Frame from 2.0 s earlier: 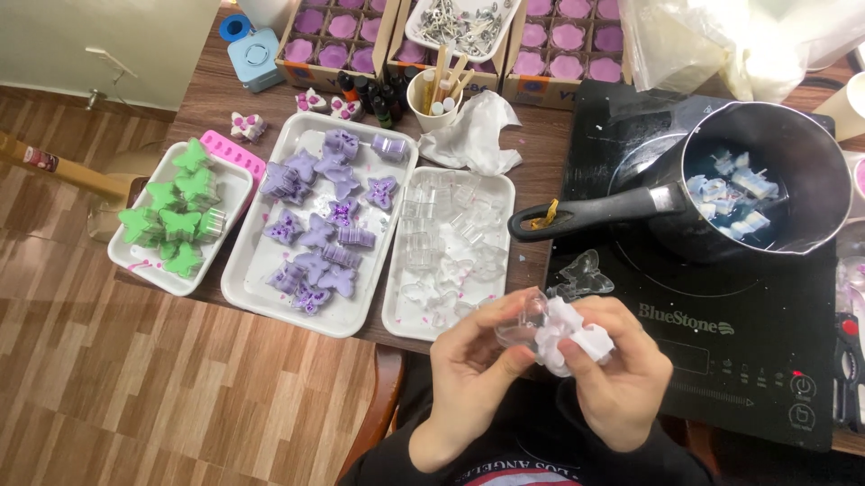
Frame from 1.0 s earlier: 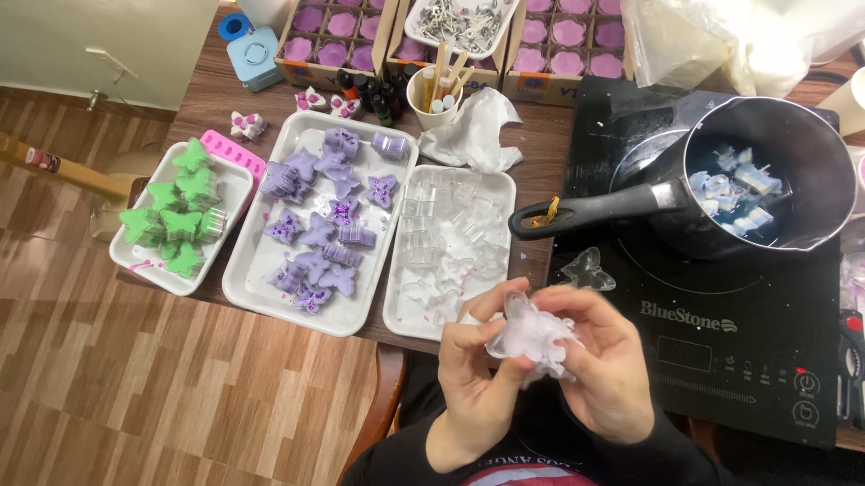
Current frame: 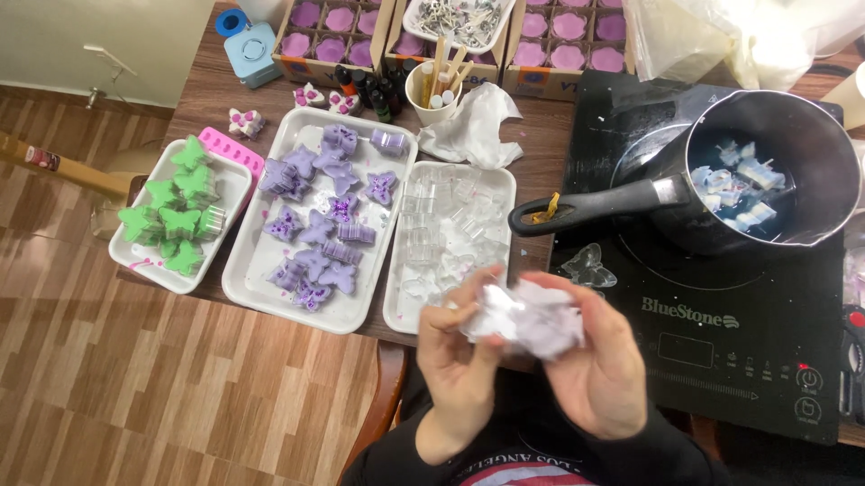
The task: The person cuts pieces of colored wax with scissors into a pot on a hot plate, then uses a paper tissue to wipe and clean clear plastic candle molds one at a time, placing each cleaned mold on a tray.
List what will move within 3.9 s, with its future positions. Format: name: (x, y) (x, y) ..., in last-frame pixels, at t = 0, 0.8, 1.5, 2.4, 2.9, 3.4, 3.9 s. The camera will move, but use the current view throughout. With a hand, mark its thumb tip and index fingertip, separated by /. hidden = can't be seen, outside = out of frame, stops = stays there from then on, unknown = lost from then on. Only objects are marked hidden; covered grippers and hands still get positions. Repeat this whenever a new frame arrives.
white paper tissue: (541, 320) (488, 291) (490, 295) (503, 297) (515, 304) (520, 306) (551, 294)
clear plastic butterfly mold: (497, 316) (468, 289) (472, 285) (465, 282) (478, 300) (477, 300) (486, 317)
left hand: (501, 336)/(477, 313) (478, 309)/(450, 288) (475, 304)/(454, 282) (467, 308)/(449, 286) (497, 325)/(465, 296) (500, 327)/(467, 299) (478, 344)/(463, 305)
right hand: (593, 302)/(542, 279) (507, 293)/(497, 264) (507, 298)/(506, 282) (518, 306)/(515, 289) (522, 305)/(520, 271) (523, 308)/(520, 275) (569, 300)/(560, 262)

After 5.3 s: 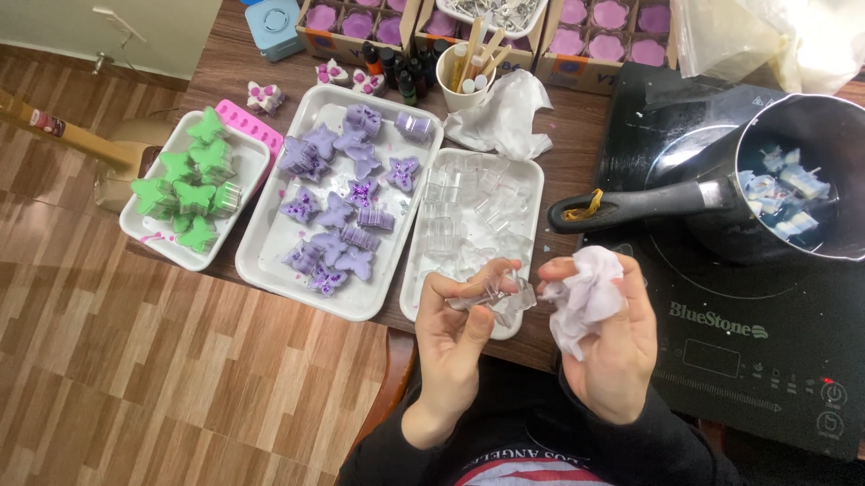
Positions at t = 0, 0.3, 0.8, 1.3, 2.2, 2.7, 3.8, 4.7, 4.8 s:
white paper tissue: (585, 297) (563, 297) (551, 272) (525, 269) (560, 286) (557, 330) (582, 332) (592, 301) (567, 302)
clear plastic butterfly mold: (497, 297) (500, 305) (478, 308) (483, 297) (495, 313) (506, 332) (529, 325) (528, 326) (524, 342)
left hand: (489, 311)/(482, 293) (509, 328)/(483, 301) (482, 341)/(456, 310) (483, 315)/(456, 294) (496, 336)/(475, 307) (512, 355)/(498, 314) (527, 342)/(515, 307) (516, 343)/(511, 306) (506, 345)/(512, 314)
right hand: (612, 282)/(586, 263) (584, 283)/(564, 249) (560, 306)/(566, 242) (540, 305)/(529, 265) (563, 299)/(576, 263) (536, 339)/(559, 306) (622, 304)/(583, 279) (584, 304)/(566, 281) (553, 311)/(565, 258)

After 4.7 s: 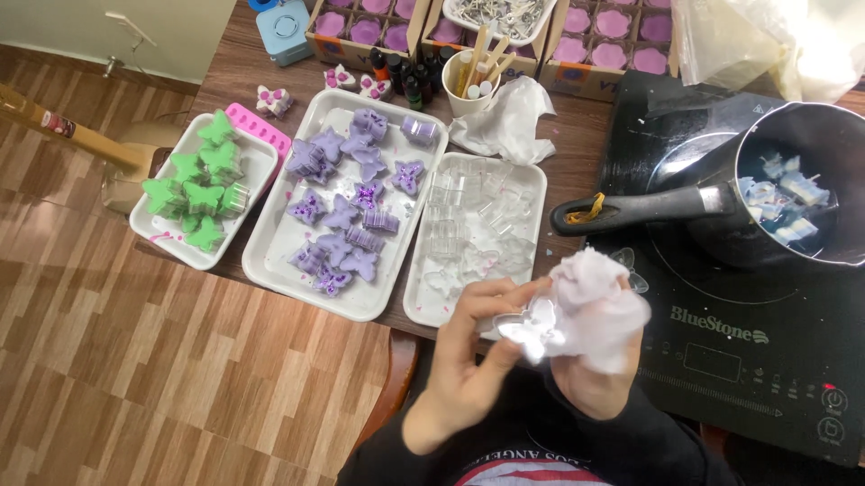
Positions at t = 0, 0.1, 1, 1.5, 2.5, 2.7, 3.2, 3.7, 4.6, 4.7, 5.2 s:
white paper tissue: (596, 305) (572, 306) (571, 303) (571, 318) (788, 331) (795, 328) (770, 324) (754, 322) (644, 312) (616, 313) (563, 327)
clear plastic butterfly mold: (532, 329) (528, 345) (537, 345) (535, 350) (590, 361) (592, 363) (594, 330) (598, 331) hidden hidden hidden
clear plastic butterfly mold: hidden hidden hidden hidden (469, 302) (469, 302) (469, 302) (470, 300) (489, 315) (509, 333) (540, 362)
left hand: (521, 345)/(516, 309) (511, 348)/(517, 317) (542, 368)/(522, 297) (538, 365)/(537, 303) (581, 389)/(575, 338) (586, 392)/(573, 347) (573, 343)/(576, 302) (473, 326)/(466, 282) (495, 339)/(479, 283) (508, 355)/(500, 293) (541, 389)/(541, 334)
right hand: (588, 308)/(570, 285) (558, 315)/(570, 262) (553, 320)/(567, 285) (559, 335)/(567, 289) (816, 351)/(798, 307) (818, 355)/(802, 307) (820, 348)/(771, 291) (788, 339)/(757, 289) (670, 317)/(629, 304) (650, 320)/(627, 299) (567, 348)/(543, 293)

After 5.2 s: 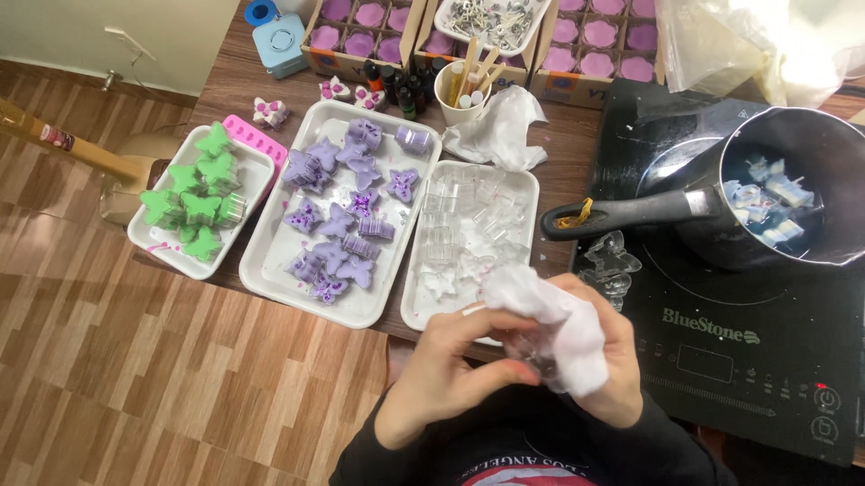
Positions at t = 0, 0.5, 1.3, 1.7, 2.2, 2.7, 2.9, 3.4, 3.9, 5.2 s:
white paper tissue: (557, 321) (573, 290) (581, 318) (582, 305) (579, 308) (586, 319) (584, 317) (611, 315) (579, 306) (767, 301)
clear plastic butterfly mold: (532, 351) (536, 308) (542, 333) (543, 318) (540, 321) (542, 325) (545, 328) (554, 330) (542, 320) (561, 272)
left hand: (535, 381)/(535, 328) (532, 331)/(532, 278) (534, 344)/(539, 306) (528, 323)/(513, 299) (540, 338)/(527, 309) (540, 344)/(531, 310) (541, 343)/(531, 313) (538, 342)/(532, 315) (520, 323)/(527, 285) (559, 300)/(537, 256)
right hand: (561, 341)/(537, 289) (547, 319)/(566, 267) (552, 343)/(562, 282) (536, 340)/(558, 294) (540, 336)/(566, 276) (563, 350)/(569, 294) (553, 340)/(570, 318) (587, 320)/(580, 297) (570, 322)/(567, 270) (763, 308)/(790, 286)

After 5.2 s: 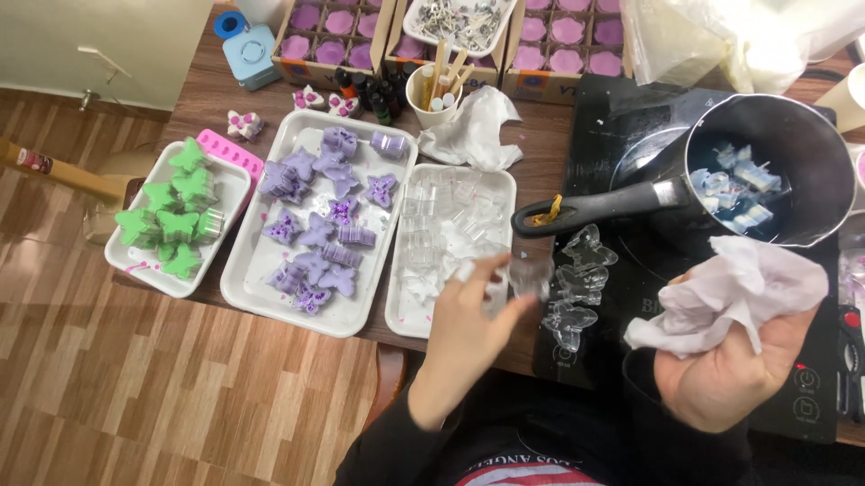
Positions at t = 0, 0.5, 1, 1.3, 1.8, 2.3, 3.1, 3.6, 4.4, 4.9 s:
white paper tissue: (730, 293) (715, 311) (615, 303) (515, 319) (507, 287) (526, 287) (495, 319) (556, 299) (547, 298) (495, 318)
clear plastic butterfly mold: (458, 301) (458, 301) (458, 301) (458, 301) (458, 301) (458, 301) (458, 301) (458, 301) (422, 327) (433, 346)
left hand: (533, 302)/(510, 260) (572, 234)/(556, 198) (501, 271)/(494, 242) (503, 323)/(469, 276) (417, 296)/(422, 280) (482, 323)/(464, 259) (484, 339)/(487, 329) (469, 333)/(463, 295) (462, 341)/(450, 302) (473, 366)/(454, 316)
right hand: (727, 300)/(750, 277) (715, 309)/(737, 287) (643, 317)/(642, 279) (550, 337)/(537, 294) (590, 288)/(571, 273) (589, 285)/(560, 240) (484, 364)/(499, 277) (577, 295)/(579, 251) (573, 316)/(563, 274) (549, 329)/(498, 301)

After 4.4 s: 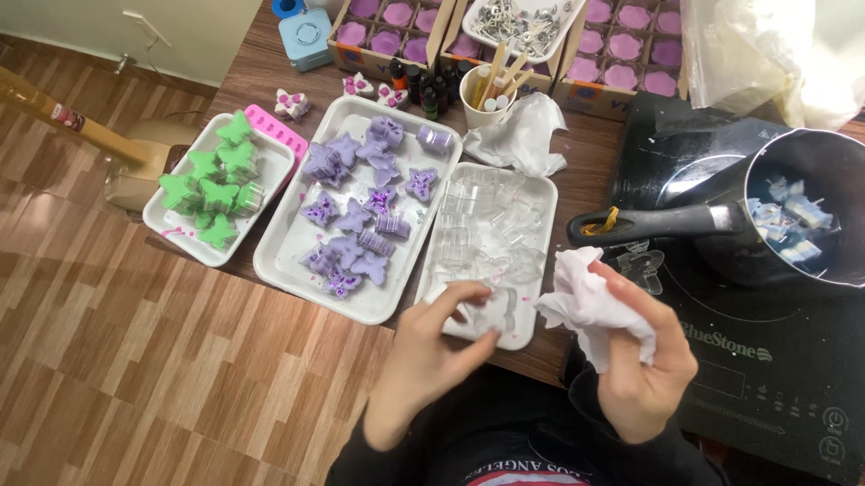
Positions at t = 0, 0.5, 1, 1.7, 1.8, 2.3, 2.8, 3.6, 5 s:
white paper tissue: (592, 302) (539, 316) (563, 344) (555, 333) (555, 337) (555, 341) (562, 347) (564, 341) (566, 340)
clear plastic butterfly mold: (487, 313) (509, 330) (526, 351) (523, 346) (523, 348) (523, 349) (523, 352) (525, 346) (523, 339)
left hand: (499, 336)/(491, 296) (513, 360)/(496, 309) (539, 390)/(531, 334) (525, 368)/(527, 322) (523, 369)/(529, 325) (523, 367)/(529, 326) (524, 370)/(534, 329) (526, 368)/(533, 321) (512, 352)/(526, 312)
right hand: (616, 323)/(614, 280) (597, 333)/(542, 300) (565, 347)/(549, 313) (560, 355)/(554, 317) (563, 362)/(551, 319) (557, 365)/(552, 332) (555, 361)/(553, 332) (562, 360)/(564, 326) (571, 363)/(562, 317)

